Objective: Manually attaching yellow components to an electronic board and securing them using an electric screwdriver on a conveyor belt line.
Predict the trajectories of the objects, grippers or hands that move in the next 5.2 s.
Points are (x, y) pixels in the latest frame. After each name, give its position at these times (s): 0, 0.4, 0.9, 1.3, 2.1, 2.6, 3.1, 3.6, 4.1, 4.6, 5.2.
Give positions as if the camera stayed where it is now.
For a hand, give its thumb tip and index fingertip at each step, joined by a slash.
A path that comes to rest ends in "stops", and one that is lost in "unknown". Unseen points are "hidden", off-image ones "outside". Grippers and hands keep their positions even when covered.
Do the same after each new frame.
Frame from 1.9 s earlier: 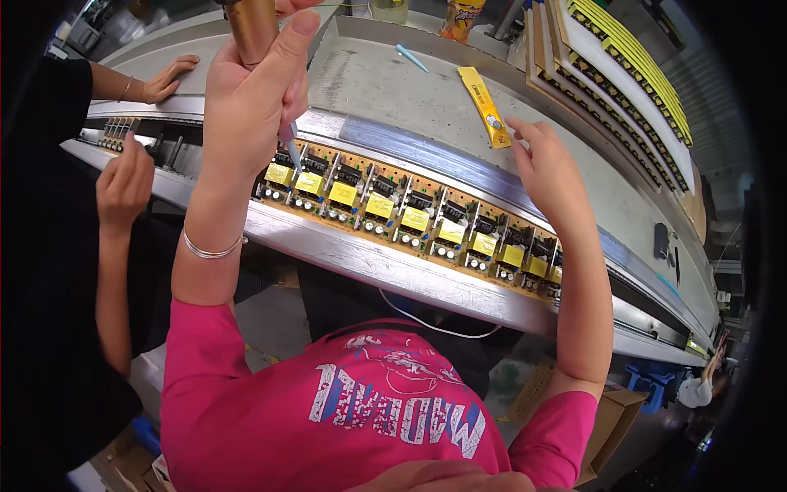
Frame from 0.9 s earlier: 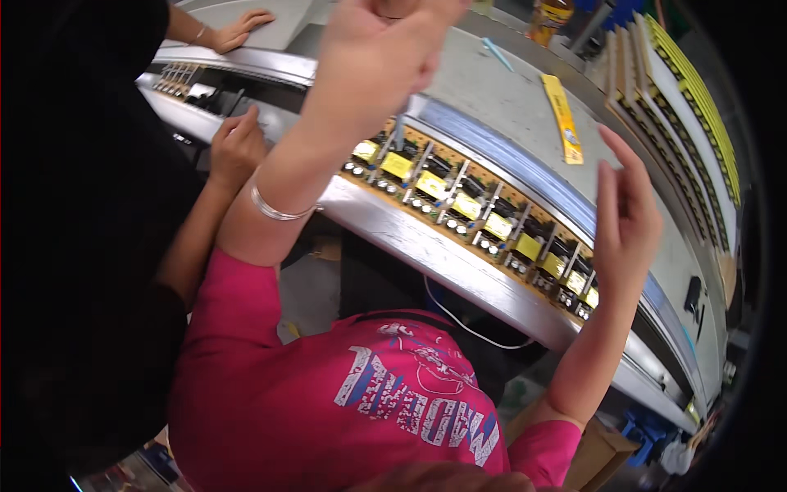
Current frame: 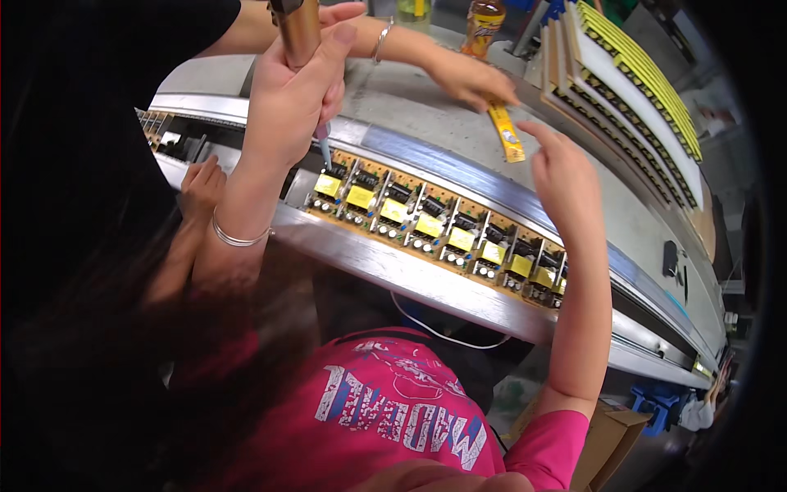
glue dispenser with blue nozzle: (301, 43) (313, 44) (286, 32) outside outside outside outside outside outside stops
circuit board panel: (395, 209) (395, 209) (360, 208) (386, 217) (453, 247) (538, 276) (587, 304) (614, 318) (635, 323) (640, 324) (643, 326)
circuit board panel: (545, 276) (545, 276) (512, 306) (506, 337) (507, 382) (586, 379) (621, 386) (642, 385) hidden hidden hidden
left hand: (345, 27)/(358, 13) (360, 31)/(369, 20) (301, 34)/(285, 18) (288, 59)/(225, 27) (270, 68)/(216, 37) (273, 65)/(212, 37) (271, 66)/(211, 37) (266, 64)/(207, 37) (270, 66)/(202, 41) (165, 106)/(195, 62) (139, 193)/(165, 144)
right hand: (544, 154)/(529, 127) (522, 161)/(504, 130) (356, 252)/(342, 229) (303, 240)/(309, 225) (337, 264)/(350, 254) (438, 297)/(449, 289) (507, 326)/(514, 318) (556, 343)/(561, 333) (596, 346)/(599, 337) (598, 346)/(601, 337) (554, 329)/(561, 308)

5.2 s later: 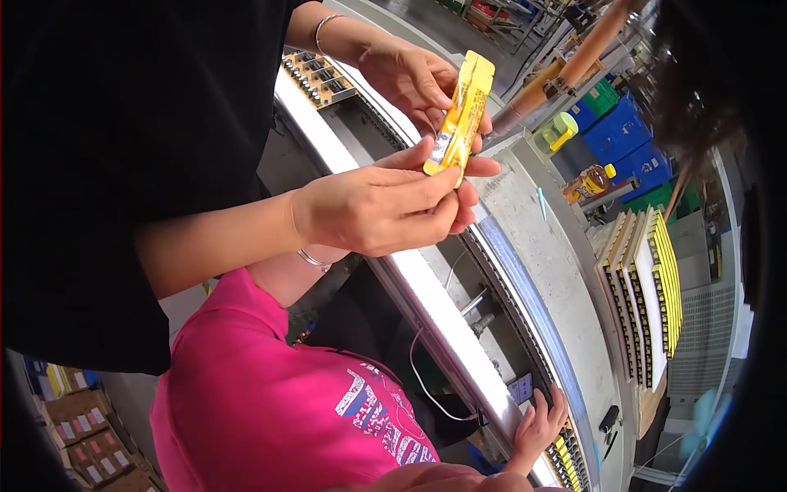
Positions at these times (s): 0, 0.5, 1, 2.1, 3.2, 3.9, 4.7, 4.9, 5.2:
yellow sachet: (462, 116) (490, 195) (507, 214) (524, 191) (536, 211) (551, 181) (518, 180) stops
circuit board panel: (317, 77) (317, 77) (317, 77) (317, 77) (317, 77) (317, 77) (317, 77) (339, 104) (332, 100)
left hand: (440, 148)/(492, 153) (470, 244)/(511, 233) (478, 265)/(511, 254) (506, 224)/(519, 215) (520, 254)/(528, 245) (552, 212)/(545, 219) (301, 58)/(301, 48) (284, 68)/(275, 63) (294, 64)/(277, 61)
right hand: (530, 405)/(537, 395) (539, 403)/(538, 394) (540, 403)/(538, 394) (527, 323)/(522, 315) (522, 348)/(514, 344) (523, 343)/(513, 340) (532, 283)/(539, 262) (518, 235)/(525, 215) (497, 227)/(501, 210)

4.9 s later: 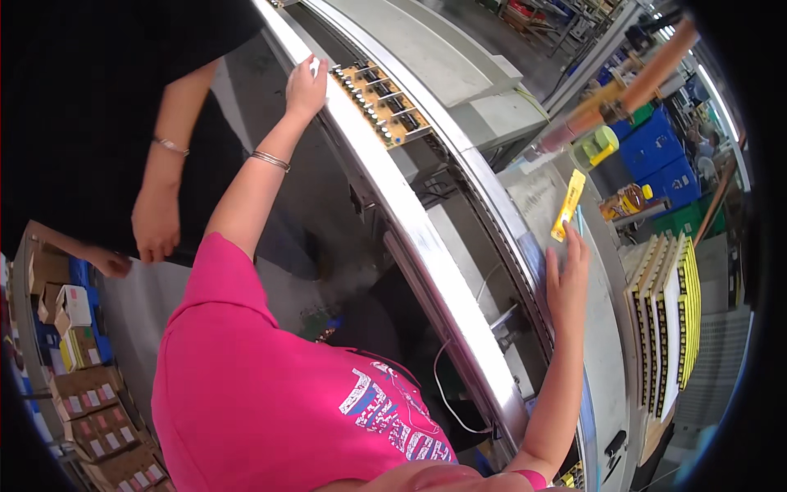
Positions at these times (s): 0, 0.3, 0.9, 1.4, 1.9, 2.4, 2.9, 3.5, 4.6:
circuit board panel: (379, 103) (371, 99) (387, 113) (422, 167) (472, 236) (485, 271) (487, 272) (493, 284) (522, 309)
left hand: (321, 62)/(311, 55) (331, 58)/(313, 54) (344, 65)/(329, 58) (375, 100)/(370, 90) (430, 161)/(431, 147) (456, 202)/(459, 187) (463, 204)/(466, 188) (467, 220)/(472, 205) (666, 309)/(670, 303)
right hand: (553, 256)/(562, 236) (533, 246)/(539, 229) (567, 257)/(567, 242) (658, 353)/(656, 357) (612, 421)/(609, 423) (562, 335)/(559, 325) (561, 332)/(557, 326) (556, 337)/(553, 329) (666, 367)/(675, 362)

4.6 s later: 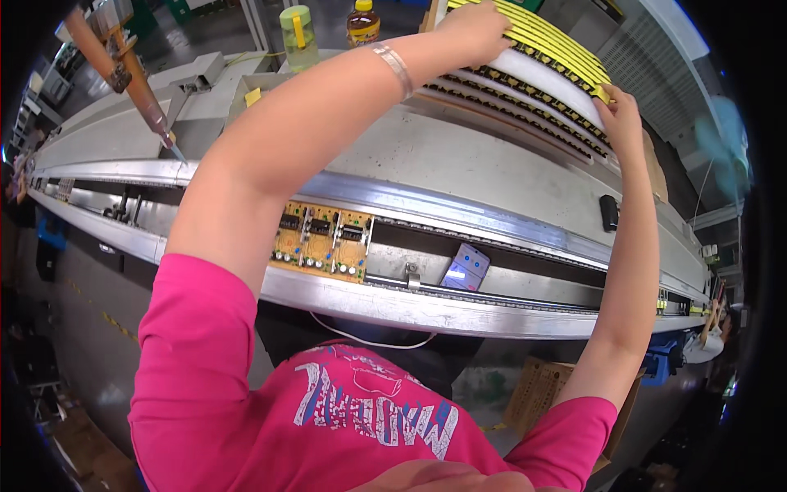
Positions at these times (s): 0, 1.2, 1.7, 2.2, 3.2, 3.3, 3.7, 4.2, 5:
yellow transformer: (601, 93) (330, 251) (345, 249) (356, 250) (374, 251) (381, 274) stops
yellow transformer: (507, 37) (311, 244) (323, 243) (332, 241) (355, 247) (353, 250) (352, 265) stops
yellow transformer: hidden hidden hidden hidden hidden hidden (598, 83) (501, 81) (313, 257)
left hand: (509, 47)/(511, 37) (311, 250)/(314, 236) (318, 249)/(319, 239) (328, 249)/(329, 238) (347, 249)/(348, 240) (347, 244)/(350, 237) (321, 159)/(317, 154) (302, 166)/(294, 166) (289, 180)/(285, 181)
right hand: (600, 104)/(605, 90) (351, 261)/(351, 242) (363, 260)/(361, 243) (373, 260)/(371, 244) (405, 255)/(401, 234) (433, 229)/(429, 203) (593, 93)/(593, 76) (523, 112)/(529, 90) (340, 267)/(335, 246)

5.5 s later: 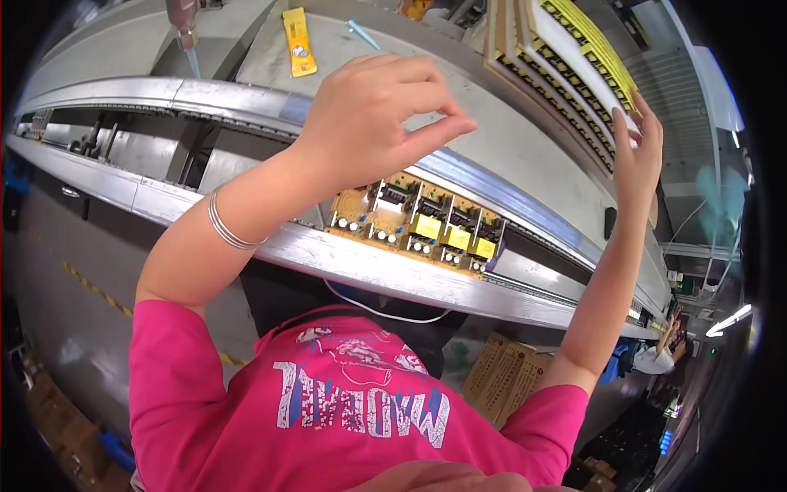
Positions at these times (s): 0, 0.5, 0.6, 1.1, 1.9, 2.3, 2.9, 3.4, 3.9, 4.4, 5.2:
glue dispenser with blue nozzle: (183, 15) (183, 15) (183, 15) (183, 15) (183, 15) (183, 15) hidden hidden hidden hidden (314, 50)
circuit board panel: (421, 224) (421, 224) (421, 224) (421, 224) (421, 224) (421, 224) (421, 224) (421, 224) (421, 224) (484, 233) (329, 179)
yellow transformer: hidden (649, 120) (661, 124) (427, 214) (428, 226) stops
yellow transformer: hidden hidden hidden hidden hidden (627, 102) (529, 160) (430, 208) (430, 211) (439, 213) (439, 213)
left hand: (463, 124)/(450, 122) (461, 134)/(442, 133) (463, 138)/(444, 137) (443, 124)/(419, 125) (448, 130)/(428, 128) (457, 121)/(436, 126) (439, 106)/(414, 110) (446, 112)/(428, 112) (451, 118)/(434, 115) unknown
right hand: (615, 116)/(625, 99) (643, 123)/(650, 118) (654, 131)/(661, 127) (433, 231)/(434, 205) (472, 203)/(472, 174) (614, 104)/(621, 93) (507, 181)/(517, 154) (414, 227)/(415, 206) (423, 230)/(420, 207) (563, 244)/(557, 255) (438, 190)/(429, 220)

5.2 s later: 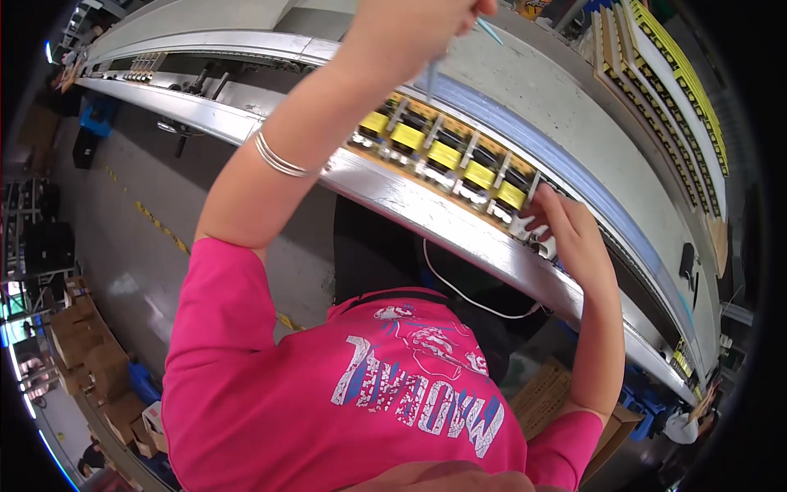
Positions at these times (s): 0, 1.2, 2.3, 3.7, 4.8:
glue dispenser with blue nozzle: (440, 31) (474, 40) (458, 31) (418, 41) (414, 20)
circuit board panel: (444, 155) (388, 122) stops
left hand: outside (518, 41)/(510, 36) (507, 13)/(499, 10) outside outside
right hand: (543, 187)/(529, 217) (533, 126)/(511, 146) unknown

